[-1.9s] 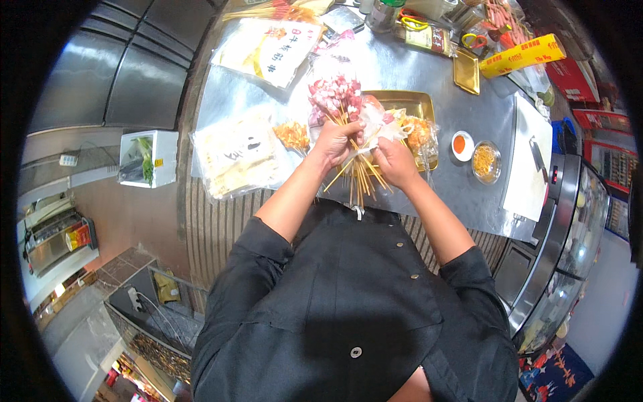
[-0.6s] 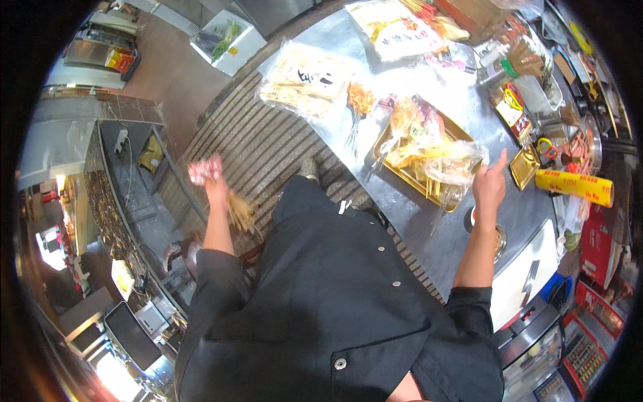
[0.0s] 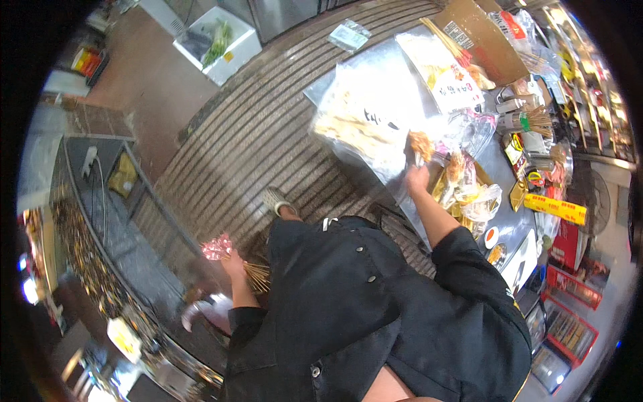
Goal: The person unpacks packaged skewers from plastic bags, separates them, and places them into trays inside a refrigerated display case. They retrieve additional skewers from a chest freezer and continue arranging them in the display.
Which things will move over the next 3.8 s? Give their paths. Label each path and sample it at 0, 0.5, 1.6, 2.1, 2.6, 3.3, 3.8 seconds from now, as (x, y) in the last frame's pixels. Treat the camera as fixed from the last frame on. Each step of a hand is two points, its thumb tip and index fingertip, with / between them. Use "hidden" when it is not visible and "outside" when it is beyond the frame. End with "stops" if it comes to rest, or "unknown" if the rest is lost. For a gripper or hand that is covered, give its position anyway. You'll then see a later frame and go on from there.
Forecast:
bunch of pink raw meat skewers: (221, 250) (145, 186) (65, 81) hidden (52, 98) (43, 132) hidden
bunch of orange marinated skewers: (420, 147) (220, 10) (93, 39) hidden hidden (46, 114) hidden
left hand: (234, 249)/(229, 249) (156, 183)/(153, 183) (69, 76)/(71, 76) unknown
right hand: (412, 166)/(415, 170) (229, 28)/(215, 51) (93, 45)/(94, 48) unknown

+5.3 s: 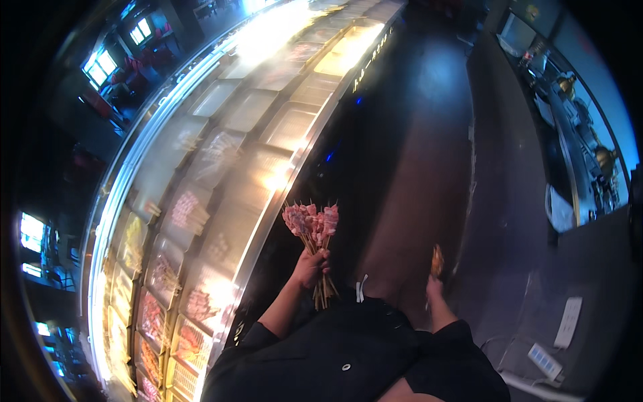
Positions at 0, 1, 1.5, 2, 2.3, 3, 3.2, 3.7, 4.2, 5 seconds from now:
bunch of pink raw meat skewers: (312, 231) (385, 47) (382, 21) (391, 12) (372, 8) (356, 13) stops
bunch of orange marinated skewers: (437, 261) (453, 126) (442, 64) (448, 63) (436, 35) (409, 12) (395, 4) (380, 4) (396, 18) (335, 36)
left hand: (324, 248)/(322, 244) (394, 61)/(394, 60) (393, 30)/(393, 31) (401, 20)/(400, 21) (380, 13)/(381, 14) (364, 14)/(358, 15) (374, 8)/(369, 9) (389, 4)/(388, 5) (399, 16)/(398, 17) (433, 80)/(433, 82)
right hand: (430, 275)/(428, 281) (452, 130)/(452, 137) (442, 69)/(443, 73) (442, 61)/(443, 64) (437, 39)/(438, 42) (413, 14)/(413, 15) (400, 6)/(400, 6) (394, 6)/(391, 7) (404, 16)/(404, 18) (352, 40)/(353, 42)

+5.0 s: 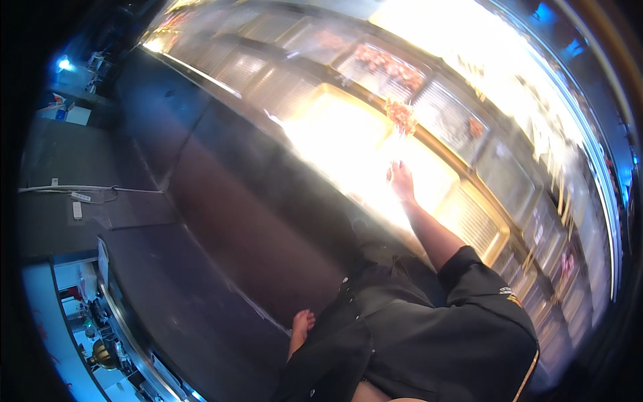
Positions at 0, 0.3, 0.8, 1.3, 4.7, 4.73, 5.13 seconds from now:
bunch of orange marinated skewers: (401, 119) (331, 77) (374, 76) (457, 111) hidden hidden hidden
left hand: (307, 310)/(308, 309) (274, 301)/(277, 301) (231, 221)/(234, 223) (224, 181)/(226, 182) (123, 111)/(124, 112) (123, 113)/(124, 114) (129, 75)/(130, 74)
right hand: (393, 161)/(389, 164) (332, 121)/(330, 127) (367, 113)/(359, 125) (443, 130)/(437, 142) (159, 46)/(161, 47) (162, 47)/(163, 47) (139, 49)/(145, 43)

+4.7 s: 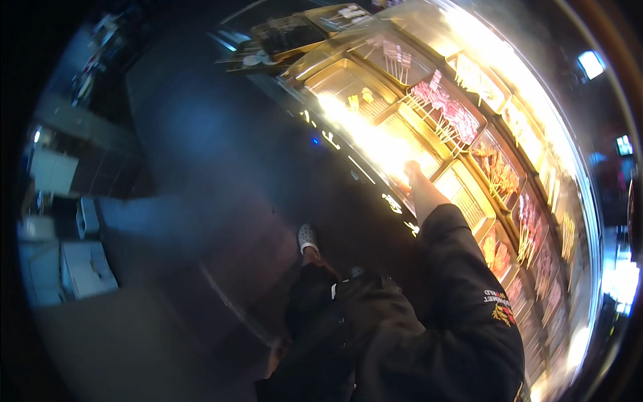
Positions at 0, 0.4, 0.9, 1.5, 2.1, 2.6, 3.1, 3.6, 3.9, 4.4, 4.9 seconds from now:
bunch of pale fatty meat skewers: hidden (425, 147) (523, 301) (508, 396) outside outside outside outside outside outside (555, 394)
thin translucent plastic bag: hidden (427, 146) (521, 290) (504, 393) outside outside outside outside outside outside outside
left hand: (283, 333)/(284, 334) (282, 213)/(284, 208) (491, 312)/(489, 318) (495, 389)/(493, 387) outside outside outside outside outside outside (553, 393)/(551, 395)
right hand: (400, 165)/(402, 170) (404, 181)/(429, 174) (489, 325)/(496, 325) (494, 391)/(496, 393) outside outside outside outside outside outside outside

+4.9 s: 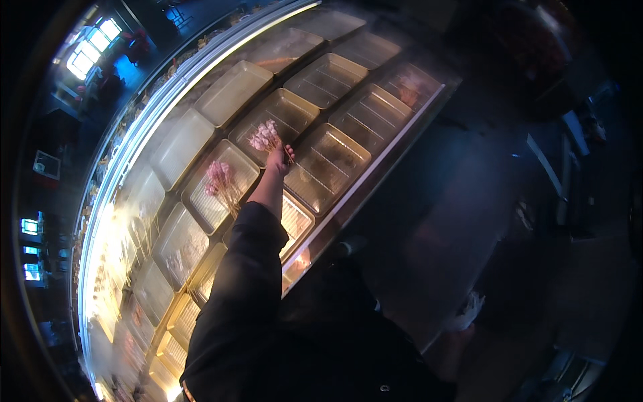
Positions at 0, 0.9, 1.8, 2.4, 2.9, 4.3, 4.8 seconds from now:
bunch of pale fatty meat skewers: (267, 139) (278, 128) (278, 128) (278, 128) (278, 128) hidden hidden
thin translucent plastic bag: (468, 311) (467, 330) (352, 186) (351, 294) (390, 289) outside outside
single orange sausage skewer: hidden (275, 61) (275, 61) (266, 63) (270, 67) (184, 380) (161, 401)
left hand: (278, 140)/(286, 143) (455, 333)/(455, 340) (345, 182)/(355, 181) (340, 302)/(341, 290) (384, 299)/(385, 289) outside outside
right hand: (461, 322)/(463, 317) (459, 344)/(456, 337) (405, 173)/(404, 172) (279, 70)/(277, 70) (284, 68)/(289, 65) (212, 378)/(213, 374) outside/(180, 399)

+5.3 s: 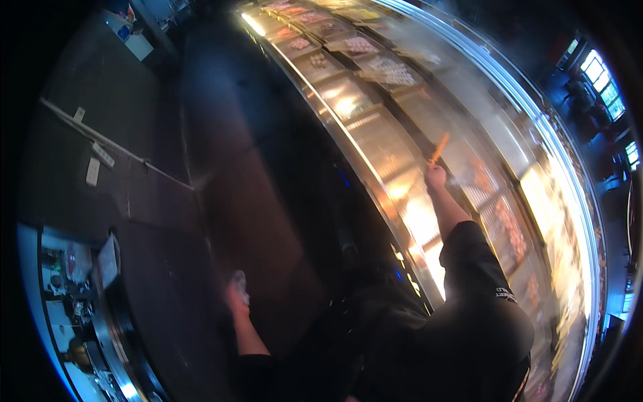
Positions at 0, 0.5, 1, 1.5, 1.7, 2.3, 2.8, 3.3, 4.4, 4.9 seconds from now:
thin translucent plastic bag: (240, 286) (235, 265) (192, 106) (197, 120) (187, 101) (171, 64) (168, 71) (145, 63) (102, 115) (88, 138)
single orange sausage skewer: (439, 149) (423, 109) hidden hidden hidden hidden hidden hidden hidden hidden
left hand: (234, 284)/(237, 280) (241, 244)/(248, 246) (189, 104)/(192, 105) (199, 116)/(203, 120) (198, 105)/(201, 107) (169, 64)/(170, 64) (166, 72)/(166, 71) (143, 65)/(144, 65) (103, 114)/(103, 116) (89, 140)/(89, 140)
right hand: (426, 164)/(427, 171) (421, 131)/(426, 135) (286, 60)/(288, 63) (234, 56)/(237, 58) (226, 48)/(228, 49) (232, 47)/(232, 47) (175, 47)/(175, 48) (146, 62)/(144, 63) (103, 112)/(101, 113) (87, 135)/(86, 138)

